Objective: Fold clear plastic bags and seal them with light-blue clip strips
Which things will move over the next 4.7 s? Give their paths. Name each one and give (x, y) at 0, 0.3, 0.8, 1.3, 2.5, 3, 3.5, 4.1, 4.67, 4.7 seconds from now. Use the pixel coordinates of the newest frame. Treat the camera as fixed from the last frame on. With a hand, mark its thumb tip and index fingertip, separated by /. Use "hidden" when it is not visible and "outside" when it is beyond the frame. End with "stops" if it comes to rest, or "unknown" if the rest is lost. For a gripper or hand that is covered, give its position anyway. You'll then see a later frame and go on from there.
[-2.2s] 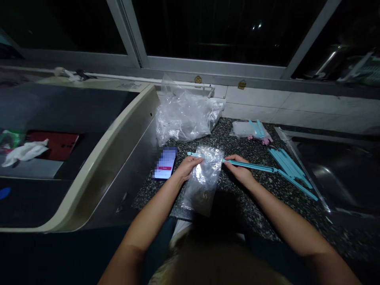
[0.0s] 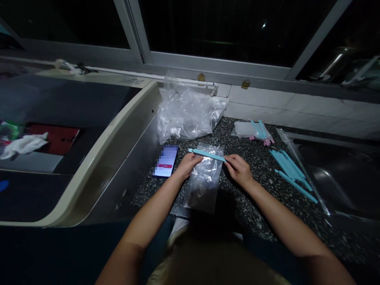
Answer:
light-blue clip strip: (208, 154) (208, 155) (207, 156) (214, 169) (213, 168) (211, 159) (227, 146) (212, 158) (205, 154) (205, 153)
folded clear plastic bag: (205, 180) (205, 180) (199, 183) (199, 193) (198, 193) (205, 185) (220, 167) (210, 184) (208, 177) (207, 177)
left hand: (205, 158)/(203, 158) (206, 158)/(204, 161) (202, 152)/(199, 162) (211, 164)/(206, 173) (209, 161)/(206, 165) (203, 153)/(202, 158) (215, 174)/(210, 178) (211, 163)/(211, 164) (202, 152)/(201, 151) (201, 152)/(201, 151)
right hand: (227, 163)/(221, 158) (226, 163)/(221, 159) (223, 166)/(220, 161) (215, 172)/(218, 172) (214, 171)/(216, 172) (220, 166)/(219, 164) (235, 153)/(233, 152) (224, 163)/(220, 160) (217, 170)/(219, 172) (216, 171)/(219, 173)

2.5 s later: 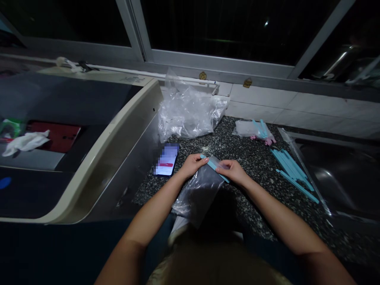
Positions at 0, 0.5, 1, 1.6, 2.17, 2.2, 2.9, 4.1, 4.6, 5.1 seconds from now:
light-blue clip strip: (214, 167) (212, 158) (227, 145) (213, 157) (207, 152) (206, 152) (203, 149) (240, 135) (271, 111) (263, 126)
folded clear plastic bag: (199, 192) (206, 184) (221, 166) (211, 183) (208, 176) (208, 176) (207, 172) (229, 151) (250, 112) (248, 126)
left hand: (210, 160)/(207, 164) (204, 152)/(203, 157) (215, 173)/(211, 177) (212, 162)/(212, 163) (203, 151)/(202, 150) (202, 150)/(202, 150) (198, 146)/(199, 148) (217, 161)/(213, 162) (233, 120)/(232, 123) (231, 129)/(233, 131)
right hand: (215, 170)/(217, 171) (221, 165)/(219, 163) (236, 152)/(234, 151) (225, 162)/(221, 159) (217, 169)/(220, 171) (217, 170)/(220, 172) (215, 179)/(223, 182) (247, 145)/(248, 146) (267, 118)/(269, 123) (263, 131)/(264, 134)

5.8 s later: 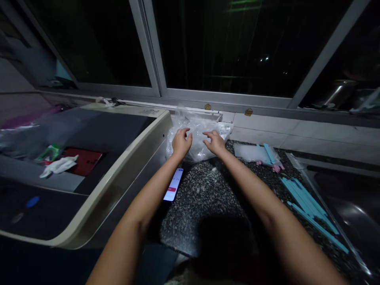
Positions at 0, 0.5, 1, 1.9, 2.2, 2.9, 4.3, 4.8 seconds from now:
clear plastic zip bag: hidden (210, 141) (231, 174) (222, 183) (221, 183) (219, 184) (240, 197) (219, 182)
left hand: (191, 134)/(190, 131) (203, 142)/(204, 138) (216, 174)/(213, 166) (209, 185)/(212, 178) (213, 189)/(215, 187) (217, 196)/(215, 199) (206, 188)/(204, 189) (196, 171)/(196, 172)
right hand: (204, 140)/(202, 134) (220, 139)/(217, 141) (249, 193)/(241, 192) (239, 201)/(232, 199) (239, 203)/(231, 199) (235, 186)/(236, 192) (272, 181)/(269, 186) (246, 196)/(243, 183)

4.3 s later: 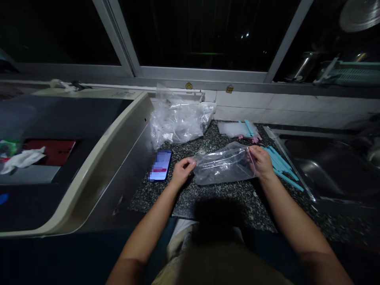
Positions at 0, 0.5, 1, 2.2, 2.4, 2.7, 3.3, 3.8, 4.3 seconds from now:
clear plastic zip bag: (224, 165) (206, 156) (210, 155) (223, 158) (224, 162) (226, 159) (229, 159) (215, 164) (212, 160)
left hand: (194, 162)/(192, 164) (183, 150)/(183, 151) unknown
right hand: (250, 147)/(248, 152) (230, 164)/(227, 155) (229, 160)/(230, 162) (245, 151)/(245, 151) (244, 150)/(244, 153) (246, 147)/(247, 152) (253, 144)/(255, 148) (242, 149)/(241, 156) (236, 173)/(238, 176)

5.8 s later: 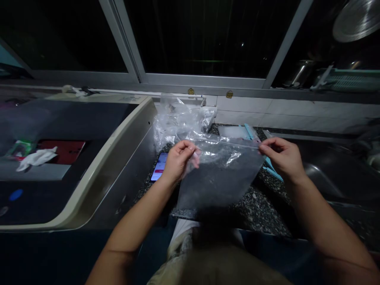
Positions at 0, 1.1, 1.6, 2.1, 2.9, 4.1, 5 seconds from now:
clear plastic zip bag: (220, 172) (211, 187) (211, 188) (208, 190) (207, 188) (205, 189) (199, 186)
left hand: (196, 146)/(193, 151) (204, 156)/(200, 159) (202, 157)/(199, 160) (204, 159)/(200, 161) (201, 157)/(199, 158) (204, 164)/(204, 165) (196, 160)/(191, 159)
right hand: (258, 147)/(259, 147) (208, 161)/(208, 162) (210, 160)/(211, 163) (208, 162)/(208, 165) (213, 161)/(213, 164) stops

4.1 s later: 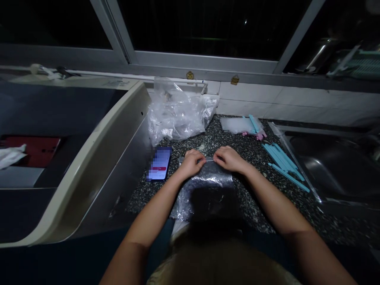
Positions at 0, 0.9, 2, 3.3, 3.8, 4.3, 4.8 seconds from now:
clear plastic zip bag: (207, 188) (200, 185) (214, 163) (218, 153) (219, 155) (219, 157) (220, 158)
left hand: (206, 161)/(206, 162) (197, 156)/(191, 155) (195, 150)/(193, 152) (194, 151)/(190, 149) (193, 150)/(193, 145) (195, 152)/(196, 148) (194, 149)/(194, 148)
right hand: (215, 159)/(216, 162) (216, 156)/(216, 158) (241, 145)/(237, 150) (245, 156)/(246, 157) (245, 156)/(245, 151) (246, 156)/(244, 155) (248, 155)/(248, 157)

